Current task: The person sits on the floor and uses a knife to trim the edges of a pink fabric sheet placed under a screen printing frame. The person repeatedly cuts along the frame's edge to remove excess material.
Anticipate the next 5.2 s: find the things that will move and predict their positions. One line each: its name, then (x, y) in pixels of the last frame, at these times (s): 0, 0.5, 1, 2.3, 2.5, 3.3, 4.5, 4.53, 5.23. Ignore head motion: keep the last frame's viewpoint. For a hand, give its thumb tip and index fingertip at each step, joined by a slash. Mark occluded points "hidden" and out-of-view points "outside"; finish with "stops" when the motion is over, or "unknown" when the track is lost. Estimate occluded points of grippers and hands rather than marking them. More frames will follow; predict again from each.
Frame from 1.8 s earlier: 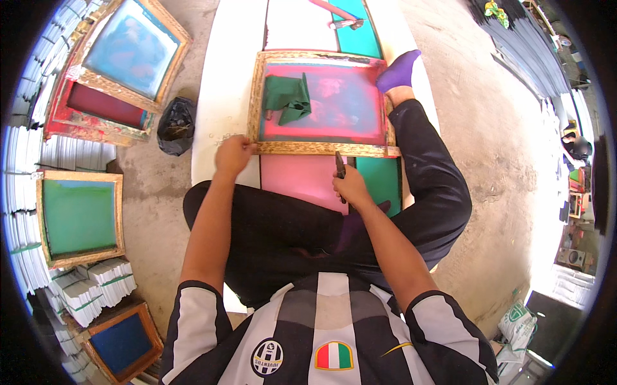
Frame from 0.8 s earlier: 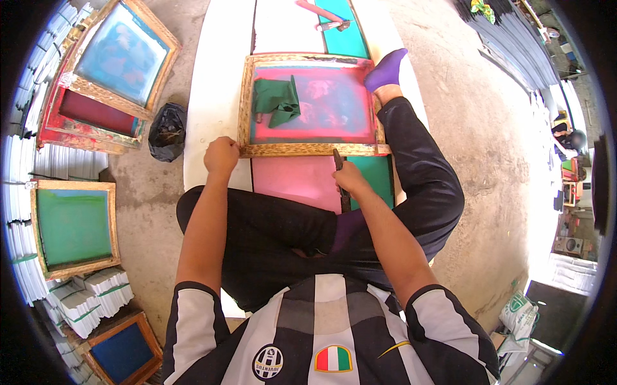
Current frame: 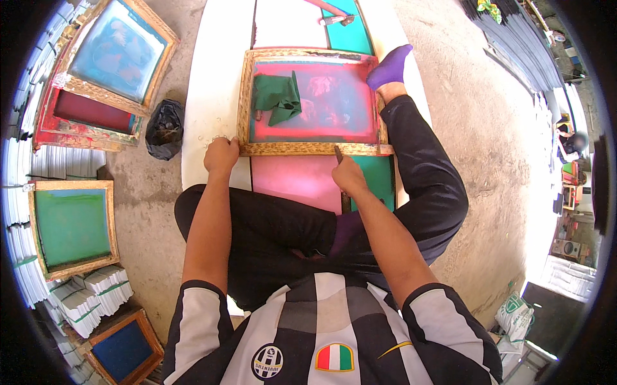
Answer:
dark metal hand tool (knife or pliers): (340, 160) (331, 166) (300, 177) (347, 160) (346, 161) (292, 167) (344, 157) (344, 157) (342, 162)
left hand: (236, 138)/(228, 147) (261, 145)/(257, 140) (285, 163)/(284, 162) (228, 151)/(213, 150) (229, 148)/(213, 150) (280, 151)/(277, 148) (219, 140)/(209, 144) (219, 140)/(209, 144) (243, 135)/(237, 135)
right hand: (339, 169)/(341, 165) (325, 175)/(323, 173) (299, 191)/(293, 182) (343, 168)/(343, 170) (343, 167)/(346, 168) (288, 181)/(283, 172) (342, 166)/(343, 171) (342, 165)/(343, 171) (335, 170)/(336, 165)

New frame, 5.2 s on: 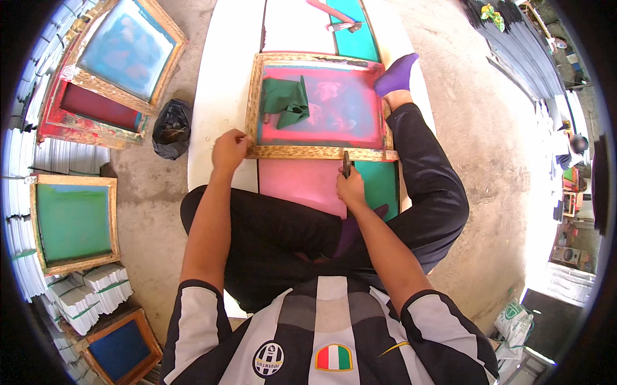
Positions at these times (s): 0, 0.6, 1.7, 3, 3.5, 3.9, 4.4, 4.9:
dark metal hand tool (knife or pliers): (347, 167) (302, 176) (354, 161) (299, 175) (332, 174) (335, 171) stops
left hand: (251, 138)/(244, 137) (287, 162)/(289, 157) (232, 143)/(223, 149) (285, 161)/(287, 159) (250, 145)/(245, 145) (231, 146)/(222, 149) (242, 142)/(229, 149) (242, 143)/(231, 152)
right hand: (340, 175)/(341, 170) (299, 189)/(296, 180) (350, 171)/(350, 174) (298, 189)/(293, 178) (326, 183)/(328, 182) (333, 179)/(336, 178) (336, 176)/(338, 175) (333, 178)/(332, 175)

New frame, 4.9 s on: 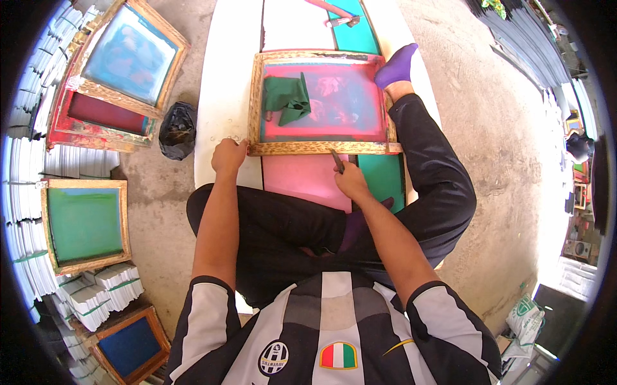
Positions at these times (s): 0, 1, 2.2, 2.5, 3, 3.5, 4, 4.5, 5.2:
dark metal hand tool (knife or pliers): (339, 165) (344, 167) (338, 167) (341, 166) (344, 165) (335, 167) (308, 168) (342, 166) (341, 162)
left hand: (247, 141)/(236, 150) (280, 151)/(273, 150) (233, 139)/(227, 141) (232, 140)/(227, 141) (235, 141)/(229, 143) (243, 138)/(235, 143) (294, 152)/(293, 157) (235, 133)/(230, 136) (246, 132)/(235, 141)
right hand: (338, 173)/(338, 170) (343, 175)/(342, 167) (333, 168)/(332, 170) (335, 169)/(335, 170) (342, 169)/(348, 169) (331, 170)/(336, 171) (304, 179)/(308, 177) (335, 173)/(336, 173) (338, 169)/(338, 174)

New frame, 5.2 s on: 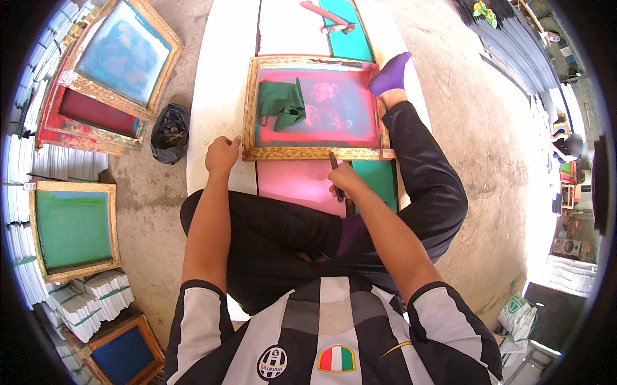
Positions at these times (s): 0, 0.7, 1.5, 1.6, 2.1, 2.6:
dark metal hand tool (knife or pliers): (335, 168) (327, 171) (310, 178) (325, 174) (336, 168) (338, 165)
left hand: (239, 137)/(228, 146) (250, 138)/(244, 145) (267, 148)/(260, 151) (246, 141)/(239, 146) (231, 138)/(222, 147) (248, 143)/(238, 151)
right hand: (331, 175)/(331, 180) (326, 178)/(329, 175) (303, 187)/(306, 185) (317, 181)/(319, 181) (329, 174)/(332, 174) (334, 173)/(335, 179)

